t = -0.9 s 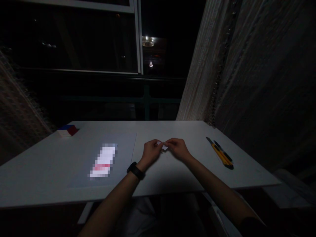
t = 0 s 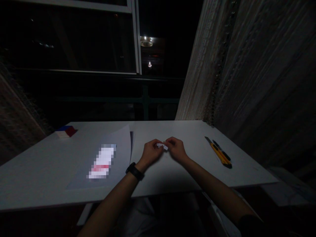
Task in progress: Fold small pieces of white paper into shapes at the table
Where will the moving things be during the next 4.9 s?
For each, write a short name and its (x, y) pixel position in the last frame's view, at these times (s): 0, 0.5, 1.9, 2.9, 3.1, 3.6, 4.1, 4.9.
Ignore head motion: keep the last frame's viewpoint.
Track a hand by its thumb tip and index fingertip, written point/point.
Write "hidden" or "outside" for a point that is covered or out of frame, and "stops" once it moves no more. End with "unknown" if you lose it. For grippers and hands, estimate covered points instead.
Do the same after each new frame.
left hand: (164, 147)/(164, 145) (166, 148)/(164, 148) (166, 147)/(163, 148) (166, 148)/(165, 150) (166, 150)/(165, 152) (165, 147)/(161, 151) (163, 143)/(161, 146) (159, 141)/(158, 146)
right hand: (165, 142)/(166, 145) (164, 145)/(165, 147) (166, 140)/(166, 141) (166, 144)/(166, 147) (166, 146)/(166, 148) (167, 141)/(165, 146) (162, 147)/(164, 147) (160, 150)/(162, 151)

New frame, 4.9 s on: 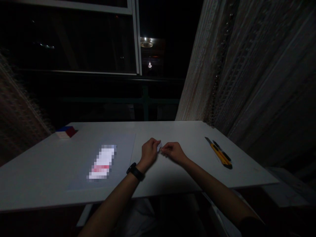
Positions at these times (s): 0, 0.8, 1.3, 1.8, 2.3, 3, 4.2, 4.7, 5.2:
left hand: (159, 142)/(159, 146) (162, 142)/(161, 147) (161, 143)/(160, 147) (164, 143)/(161, 141) (163, 144)/(160, 142) (164, 144)/(160, 139) (165, 143)/(163, 148) (163, 144)/(162, 151) (162, 145)/(161, 150)
right hand: (160, 150)/(163, 151) (162, 149)/(164, 151) (160, 152)/(163, 154) (162, 149)/(164, 151) (161, 151)/(164, 153) (164, 145)/(164, 144) (166, 142)/(167, 143) (162, 149)/(165, 144) (162, 149)/(164, 144)

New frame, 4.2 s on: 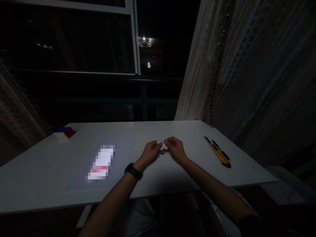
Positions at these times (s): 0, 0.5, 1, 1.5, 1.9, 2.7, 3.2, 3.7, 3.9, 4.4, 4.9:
left hand: (164, 143)/(162, 148) (162, 143)/(161, 151) (161, 145)/(160, 150) (162, 145)/(160, 151) (161, 143)/(159, 150) (163, 143)/(162, 151) (163, 143)/(159, 151) (162, 144)/(160, 149) (162, 144)/(160, 149) (161, 143)/(159, 149) (158, 140)/(156, 145)
right hand: (164, 142)/(166, 142) (161, 148)/(164, 144) (161, 149)/(163, 144) (161, 149)/(164, 145) (162, 148)/(164, 143) (164, 145)/(166, 142) (164, 144)/(166, 142) (164, 144)/(167, 142) (165, 145)/(166, 142) (166, 144)/(167, 141) (162, 145)/(165, 144)

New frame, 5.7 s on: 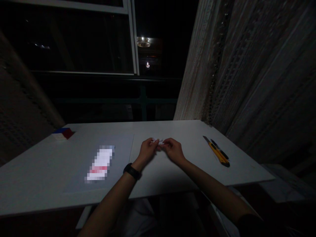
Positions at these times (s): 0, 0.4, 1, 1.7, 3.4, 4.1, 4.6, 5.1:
right hand: (162, 145)/(163, 144) (163, 143)/(163, 144) (164, 144)/(162, 145) (164, 144)/(163, 143) (162, 151)/(159, 149) stops

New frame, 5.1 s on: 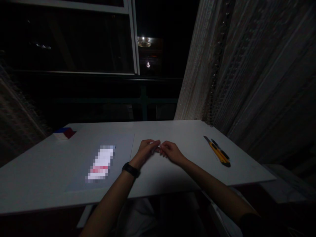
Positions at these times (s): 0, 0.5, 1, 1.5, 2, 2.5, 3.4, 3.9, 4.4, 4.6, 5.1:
small folded white paper: (159, 147) (158, 153) (158, 152) (158, 154) (158, 154) (159, 154) (158, 154) (159, 154) (160, 155) (160, 155) (161, 151)
left hand: (160, 142)/(159, 146) (162, 150)/(160, 154) (163, 153)/(157, 155) (162, 152)/(160, 153) (164, 154)/(154, 154) unknown

